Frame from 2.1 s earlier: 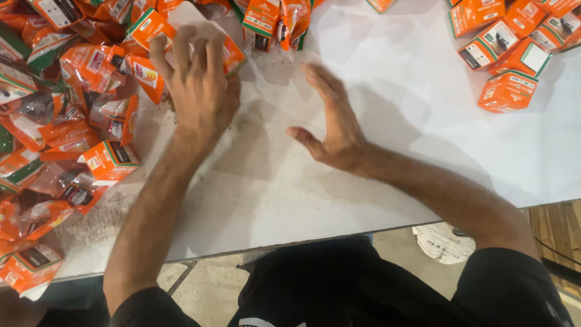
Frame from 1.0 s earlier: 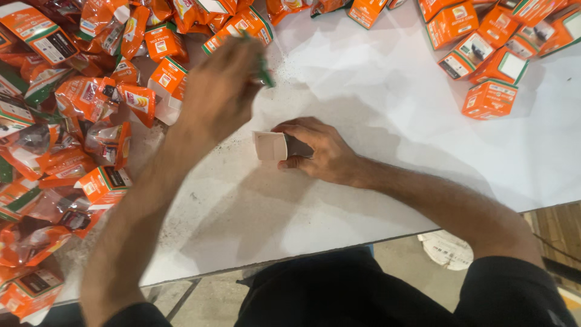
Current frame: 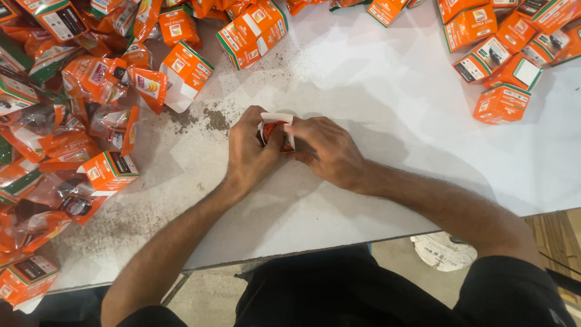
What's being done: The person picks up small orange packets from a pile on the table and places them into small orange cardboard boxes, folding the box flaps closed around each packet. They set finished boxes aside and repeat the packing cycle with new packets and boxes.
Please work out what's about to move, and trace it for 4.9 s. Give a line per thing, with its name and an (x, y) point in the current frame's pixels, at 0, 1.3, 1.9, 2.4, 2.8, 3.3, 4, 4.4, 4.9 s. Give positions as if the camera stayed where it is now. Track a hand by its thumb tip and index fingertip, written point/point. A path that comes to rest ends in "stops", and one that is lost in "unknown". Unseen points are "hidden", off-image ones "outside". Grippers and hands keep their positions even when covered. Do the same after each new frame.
small orange cardboard box: (277, 134) (288, 140) hidden hidden hidden hidden hidden hidden hidden
small orange cardboard box: (185, 71) (185, 71) (282, 122) (289, 134) (296, 137) (290, 140) (287, 134) (294, 134) (285, 134)
orange and green plastic packet: (148, 87) (148, 87) (148, 87) (221, 122) (274, 126) (283, 129) (278, 138) (286, 142) (284, 142)
left hand: (276, 129)/(272, 119) (281, 167)/(273, 147) (208, 118)/(217, 89) (213, 134)/(217, 125) (272, 148)/(275, 127) (285, 163)/(281, 138) (283, 134)/(272, 117) (279, 129)/(279, 120) (282, 132)/(283, 126)
right hand: (289, 157)/(288, 125) (295, 150)/(299, 123) (279, 149)/(281, 102) (284, 156)/(291, 120) (284, 158)/(287, 122) stops

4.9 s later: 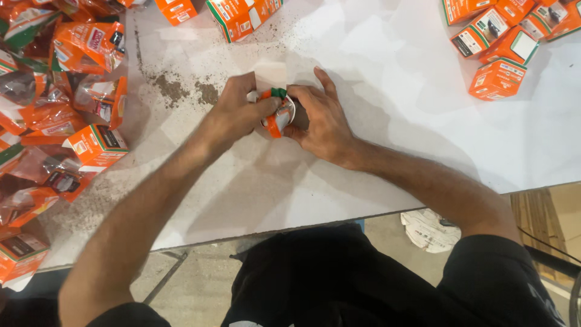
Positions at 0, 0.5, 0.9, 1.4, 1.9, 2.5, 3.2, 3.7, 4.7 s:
orange and green plastic packet: (279, 111) (275, 110) (265, 103) hidden hidden hidden hidden hidden hidden
small orange cardboard box: (244, 13) (244, 13) (244, 13) (244, 13) (244, 13) (244, 13) (310, 73) (289, 67) (286, 110)
left hand: (277, 103)/(278, 98) (277, 122)/(266, 92) (277, 107)/(272, 92) (269, 111)/(274, 97) (279, 128)/(272, 117) (273, 137)/(271, 117) (160, 43)/(146, 20) (270, 4)/outside (282, 119)/(277, 115)
right hand: (282, 133)/(285, 94) (279, 134)/(283, 93) (284, 130)/(277, 98) (282, 129)/(287, 108) (283, 128)/(290, 102) (287, 113)/(290, 78) (292, 88)/(325, 55) (286, 99)/(303, 44) (285, 127)/(288, 93)

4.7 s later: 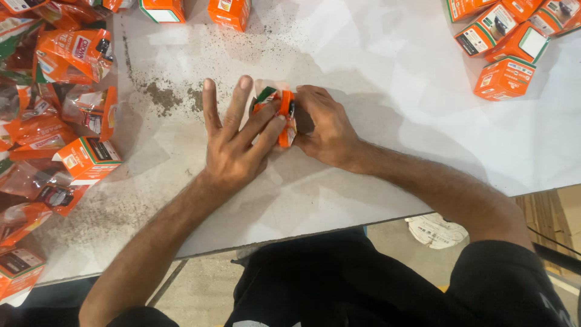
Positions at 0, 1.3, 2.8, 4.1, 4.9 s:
small orange cardboard box: hidden (124, 159) (124, 159) (282, 113) (273, 111)
orange and clear plastic packet: (91, 111) (91, 111) hidden (277, 119) (271, 113)
left hand: (279, 128)/(274, 124) (278, 141)/(271, 117) (119, 102)/(70, 78) (291, 136)/(280, 122) (256, 117)/(272, 102)
right hand: (283, 135)/(285, 100) (288, 130)/(288, 108) (269, 114)/(274, 58) (283, 143)/(285, 106) (284, 135)/(275, 107)

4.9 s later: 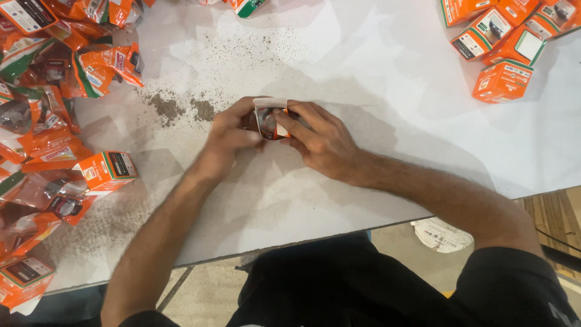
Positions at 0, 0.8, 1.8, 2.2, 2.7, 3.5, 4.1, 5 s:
small orange cardboard box: hidden (160, 174) (282, 120) (277, 125) (274, 129) (267, 126) (276, 125) hidden
orange and green plastic packet: (107, 68) (107, 68) (189, 111) (216, 124) (269, 130) (262, 130) hidden hidden
left hand: (255, 126)/(271, 111) (280, 143)/(272, 134) (130, 99)/(131, 36) (216, 130)/(207, 112) (277, 144)/(273, 128) (252, 121)/(263, 118) (276, 144)/(269, 134) (50, 33)/(11, 2)
right hand: (284, 143)/(274, 115) (288, 137)/(299, 118) (279, 140)/(277, 99) (281, 147)/(276, 108) (280, 154)/(273, 113) (279, 147)/(271, 118) (287, 141)/(293, 121) (279, 121)/(292, 72)

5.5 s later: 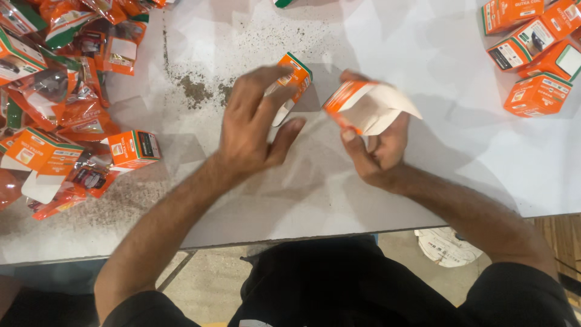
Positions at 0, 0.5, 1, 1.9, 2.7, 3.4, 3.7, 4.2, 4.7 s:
small orange cardboard box: (363, 107) (312, 119) (312, 125) (307, 121) (298, 121) (301, 124) (302, 125) (304, 127) (310, 134)
orange and green plastic packet: (283, 3) (294, 69) (304, 135) (307, 123) (296, 122) (302, 125) hidden hidden hidden
small orange cardboard box: (290, 80) (172, 37) stops
left hand: (296, 119)/(288, 91) outside (296, 152)/(290, 153) (310, 132)/(310, 124) (277, 103)/(297, 108) (291, 115)/(298, 113) (296, 122)/(300, 107) (306, 147)/(302, 133) (302, 148)/(298, 150)
right hand: (346, 133)/(366, 89) (310, 142)/(315, 100) (312, 143)/(312, 108) (312, 141)/(318, 105) (310, 143)/(301, 114) (310, 144)/(313, 125) (309, 144)/(314, 120) (310, 148)/(320, 93) (310, 150)/(311, 103)

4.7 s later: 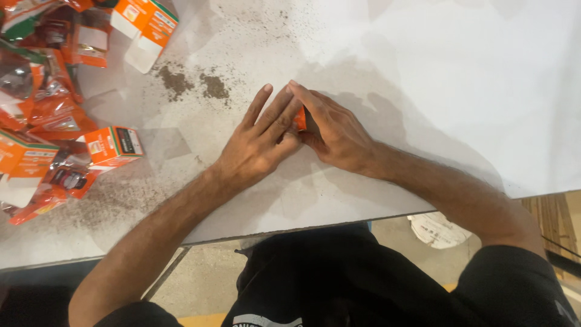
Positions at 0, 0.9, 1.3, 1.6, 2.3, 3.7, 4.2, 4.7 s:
small orange cardboard box: (145, 25) (307, 75) (294, 110) (296, 105) (288, 101) (333, 45) hidden hidden
orange and green plastic packet: hidden hidden (254, 75) (295, 113) (287, 100) hidden hidden hidden
small orange cardboard box: hidden hidden hidden hidden hidden hidden (332, 80) (315, 81)
left hand: (291, 135)/(287, 137) outside (252, 94)/(242, 73) (293, 125)/(295, 120) (280, 93)/(282, 92) (281, 54)/(284, 35) (325, 48)/(346, 36) outside
right hand: (299, 137)/(297, 87) (305, 103)/(316, 57) (300, 134)/(302, 93) (302, 125)/(300, 92) (298, 128)/(300, 94) (311, 72)/(343, 29) (329, 81)/(338, 30) (314, 105)/(317, 69)

